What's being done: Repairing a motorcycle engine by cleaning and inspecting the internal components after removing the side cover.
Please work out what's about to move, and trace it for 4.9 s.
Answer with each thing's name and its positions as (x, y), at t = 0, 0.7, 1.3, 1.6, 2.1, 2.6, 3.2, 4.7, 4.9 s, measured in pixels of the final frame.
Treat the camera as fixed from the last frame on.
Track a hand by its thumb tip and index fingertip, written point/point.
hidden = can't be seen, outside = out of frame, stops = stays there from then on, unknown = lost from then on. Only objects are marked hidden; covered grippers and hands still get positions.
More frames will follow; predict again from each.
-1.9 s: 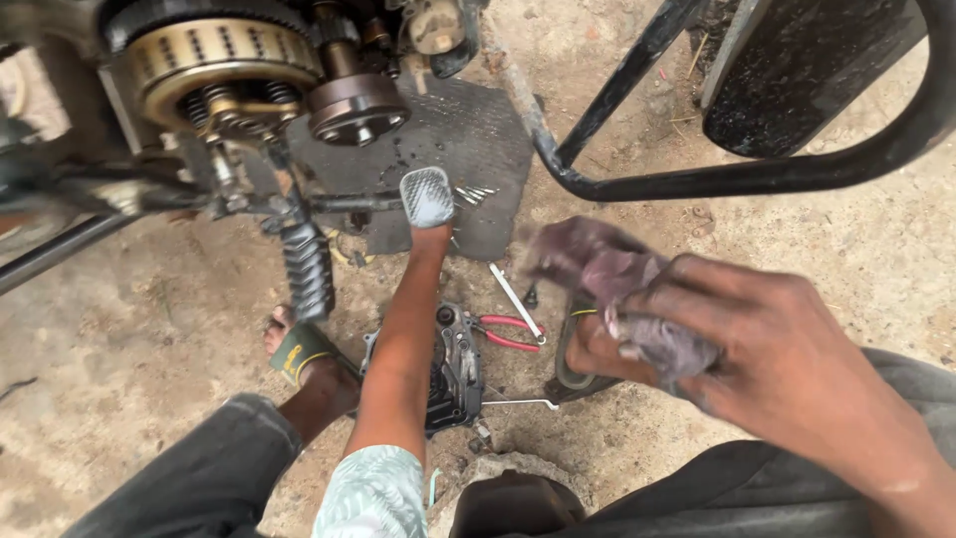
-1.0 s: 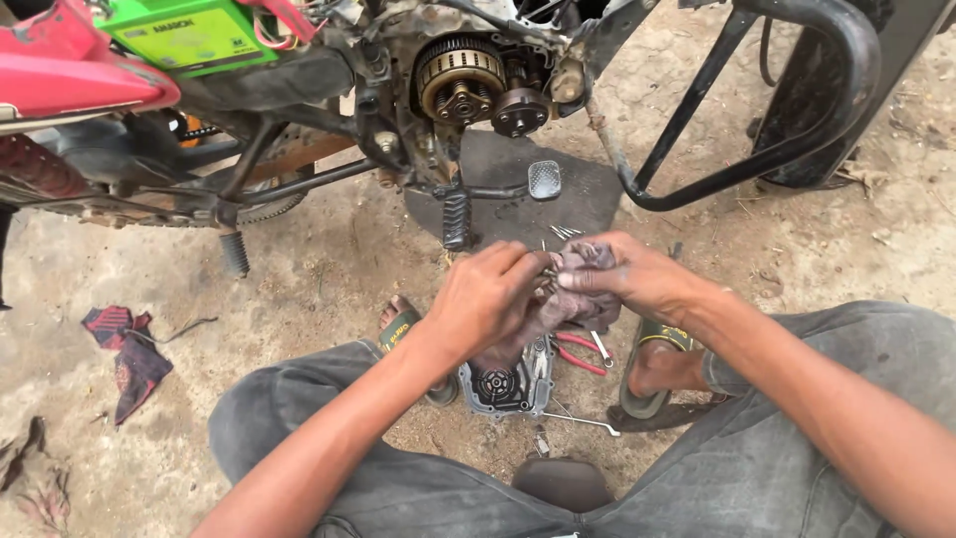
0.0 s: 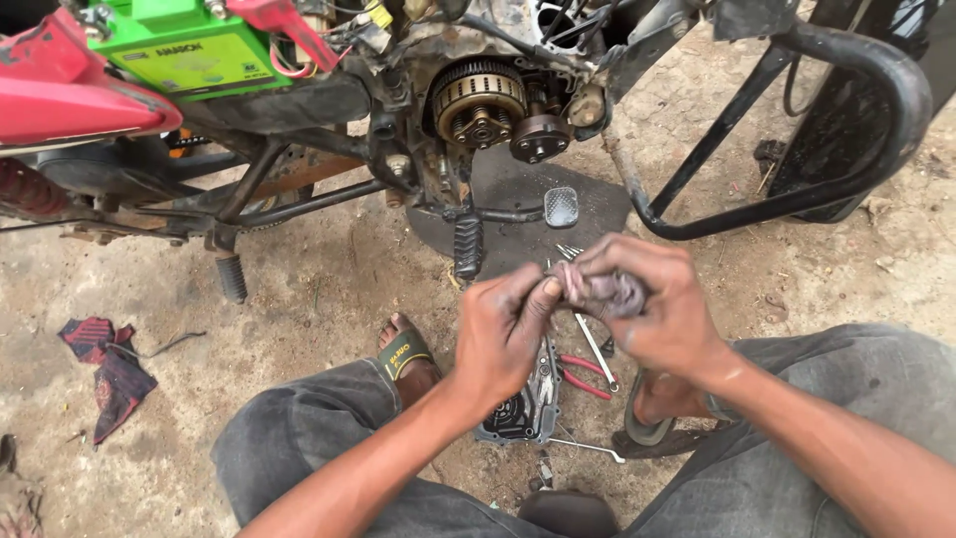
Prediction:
dirty mauve rag: (605, 290) (574, 290) (600, 299) (605, 321) (616, 292) (617, 344) (773, 249) (677, 226) (689, 217)
silver bolt: hidden hidden (569, 280) (592, 261) (587, 266) (585, 319) (522, 295) hidden hidden
silver bolt: hidden hidden hidden hidden hidden hidden hidden (574, 285) (547, 292)
left hand: (555, 283)/(570, 279) (549, 276)/(558, 293) (555, 262)/(536, 282) (564, 256)/(581, 275) (567, 272)/(564, 272) (576, 321)/(578, 311) (517, 323)/(517, 321) (558, 301)/(556, 281) (531, 308)/(530, 291)
right hand: (573, 303)/(574, 286) (599, 318)/(584, 303) (606, 278)/(591, 273) (585, 279)/(587, 246) (596, 293)/(603, 253) (593, 336)/(596, 299) (762, 229)/(771, 212) (744, 146)/(703, 159) (712, 193)/(661, 191)

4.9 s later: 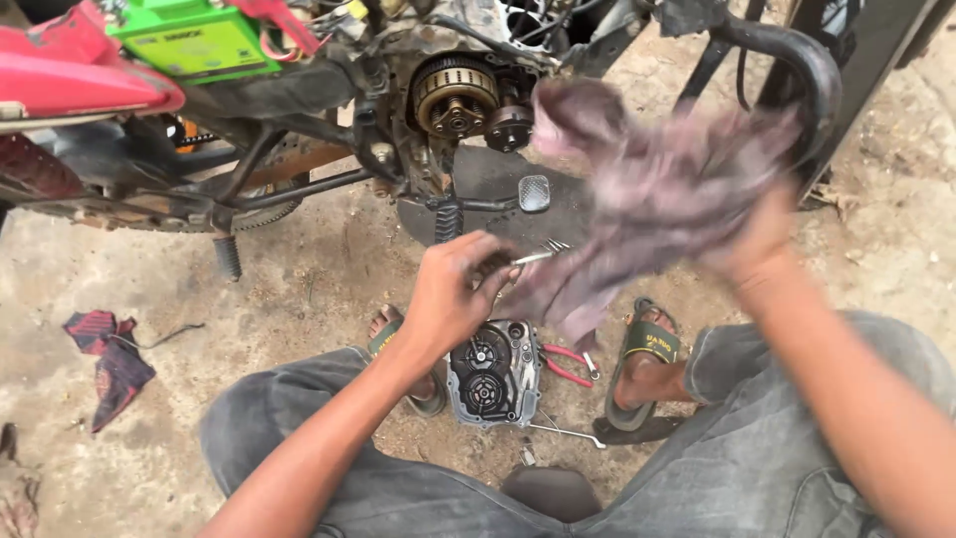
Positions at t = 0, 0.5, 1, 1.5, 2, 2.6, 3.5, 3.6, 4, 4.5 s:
dirty mauve rag: (665, 194) (577, 311) (576, 323) (576, 292) (585, 337) (614, 269) (598, 366) (635, 326) (742, 255) (753, 267)
silver bolt: (530, 259) (523, 280) hidden hidden hidden (508, 273) (549, 317) (554, 332) (517, 289) hidden
left hand: (516, 274)/(515, 258) (515, 290)/(525, 267) (538, 325)/(542, 267) (537, 273)/(538, 288) (556, 331)/(553, 277) (485, 267)/(490, 303) (542, 320)/(551, 308) (544, 330)/(547, 329) (507, 297)/(512, 296) (533, 253)/(539, 248)
right hand: (684, 170)/(639, 172) (558, 294)/(535, 284) (555, 288)/(543, 300) (556, 297)/(563, 297) (565, 300)/(559, 312) (605, 266)/(591, 248) (569, 330)/(567, 344) (612, 273)/(611, 289) (745, 225)/(738, 225) (747, 251)/(757, 243)

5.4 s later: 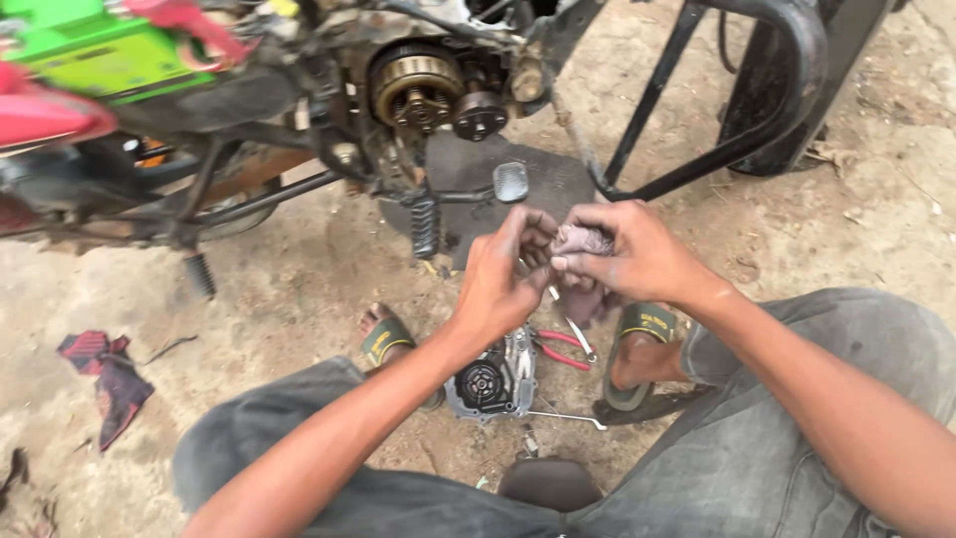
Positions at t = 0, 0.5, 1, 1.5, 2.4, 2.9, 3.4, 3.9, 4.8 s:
dirty mauve rag: (583, 262) (507, 257) (549, 289) (531, 285) (545, 273) (546, 274) (558, 276) (673, 238) (719, 198)
silver bolt: (550, 251) (483, 237) hidden hidden (509, 276) (505, 275) (525, 284) hidden hidden
left hand: (551, 265)/(550, 225) (495, 256)/(490, 221) (476, 277)/(493, 252) (494, 282)/(477, 266) (495, 277)/(501, 256) (501, 279)/(495, 260) (495, 296)/(513, 266) (496, 296)/(500, 278) (511, 245)/(519, 238)
right hand: (559, 265)/(564, 259) (535, 222)/(515, 212) (520, 281)/(509, 273) (506, 301)/(503, 284) (525, 282)/(546, 219) (526, 281)/(540, 234) (535, 290)/(533, 250) (670, 216)/(664, 204) (726, 195)/(724, 177)

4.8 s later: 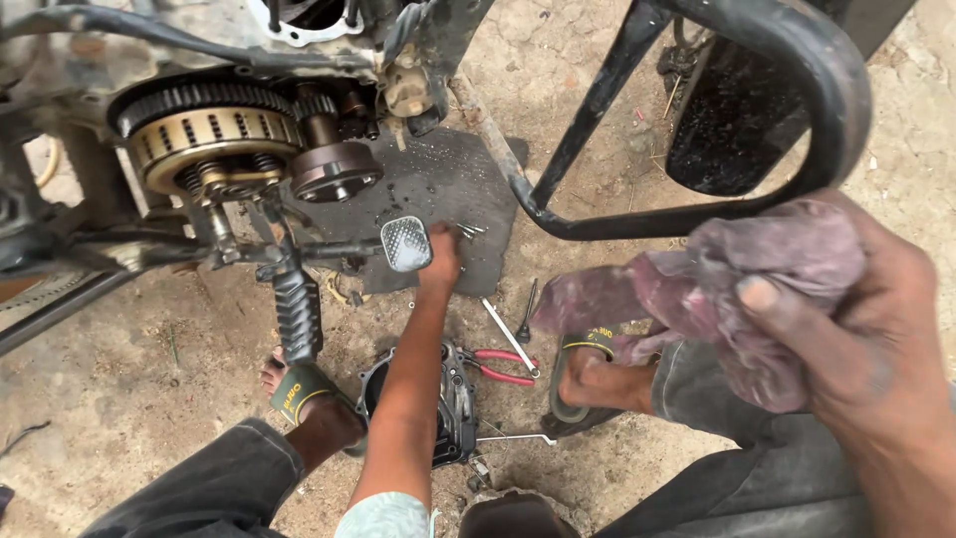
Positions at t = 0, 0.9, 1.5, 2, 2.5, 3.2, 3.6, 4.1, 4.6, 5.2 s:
dirty mauve rag: (732, 284) (526, 392) (462, 462) (660, 304) (735, 312) (703, 323) (718, 302) (543, 406) (496, 437) (479, 443)
silver bolt: hidden (473, 402) (427, 395) hidden hidden hidden hidden hidden hidden hidden
silver bolt: hidden hidden hidden hidden hidden hidden hidden (491, 408) (433, 456) (402, 420)
left hand: (451, 244)/(459, 234) (448, 433)/(459, 409) (438, 409)/(424, 409) (448, 290)/(439, 287) (444, 244)/(445, 234) (455, 237)/(456, 234) (500, 254)/(499, 244) (474, 431)/(445, 417) (389, 484)/(387, 468) (372, 462)/(337, 473)
right hand: (745, 285)/(738, 247) (503, 403)/(484, 385) (475, 465)/(456, 436) (648, 317)/(654, 280) (737, 344)/(736, 312) (693, 347)/(710, 315) (703, 307)/(700, 254) (516, 420)/(500, 379) (472, 447)/(458, 418) (431, 440)/(432, 416)

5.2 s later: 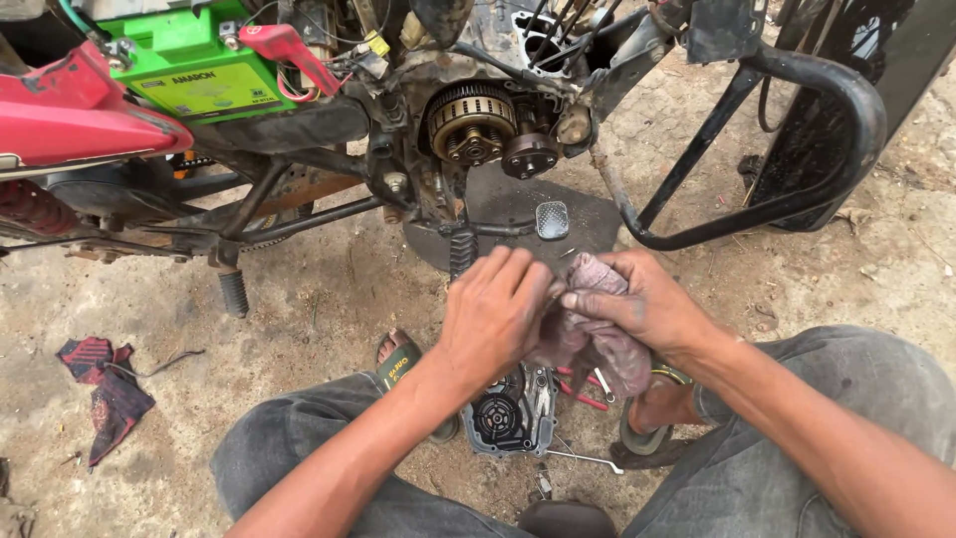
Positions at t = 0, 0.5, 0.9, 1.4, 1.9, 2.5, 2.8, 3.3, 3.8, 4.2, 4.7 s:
dirty mauve rag: (597, 317) (598, 324) (663, 260) (582, 294) (618, 321) (602, 324) (618, 317) (622, 332) (591, 322) (727, 271) (712, 274)
silver bolt: (559, 279) (544, 263) (532, 251) (558, 266) (589, 285) (582, 293) (577, 286) (584, 285) (573, 290) hidden hidden
left hand: (548, 285)/(531, 282) (543, 305)/(541, 296) (528, 252)/(543, 278) (569, 278)/(549, 270) (576, 291)/(573, 264) (572, 290)/(578, 267) (567, 286)/(570, 263) (573, 301)/(573, 273) (571, 272)/(561, 312) (539, 327)/(527, 326) (538, 281)/(535, 271)
right hand: (569, 303)/(564, 302) (570, 314)/(565, 316) (644, 246)/(651, 248) (571, 286)/(560, 260) (596, 258)/(584, 282) (586, 293)/(568, 285) (590, 311)/(579, 300) (602, 288)/(594, 309) (610, 314)/(599, 299) (719, 253)/(717, 240) (736, 276)/(737, 258)

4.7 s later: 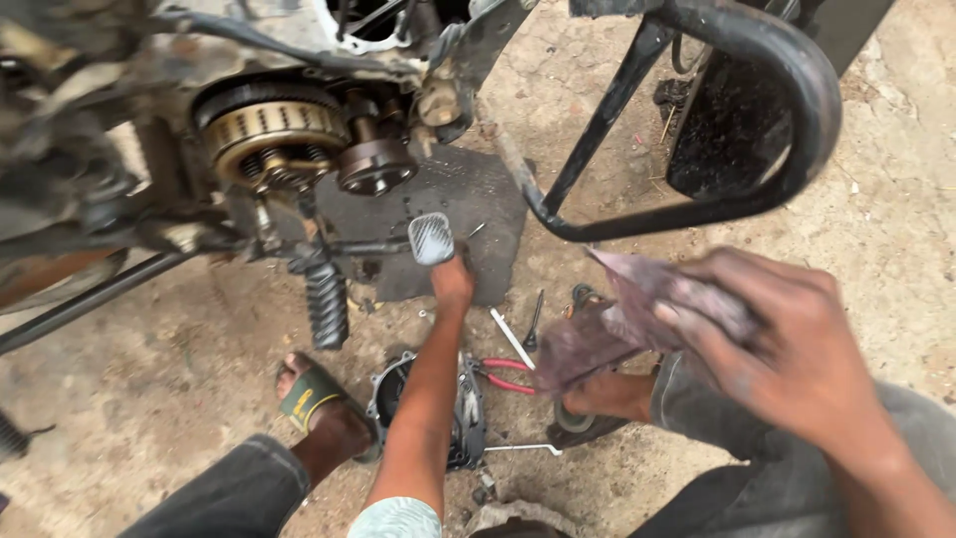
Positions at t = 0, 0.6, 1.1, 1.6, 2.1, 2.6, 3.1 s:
dirty mauve rag: (642, 314) (651, 272) (534, 392) (484, 415) (398, 414) (510, 409) (490, 451)
silver bolt: (476, 230) (516, 261) (496, 307) (454, 407) (416, 378) (423, 393) (429, 409)
left hand: (466, 265)/(461, 253) (500, 269)/(504, 257) (453, 420)/(464, 389) (443, 405)/(452, 427) (422, 370)/(440, 374) (367, 418)/(331, 383) (420, 441)/(410, 415)
right hand: (673, 316)/(673, 288) (666, 234)/(645, 256) (508, 385)/(498, 367) (480, 414)/(482, 388) (401, 479)/(380, 403) (493, 335)/(495, 360) (459, 416)/(467, 382)

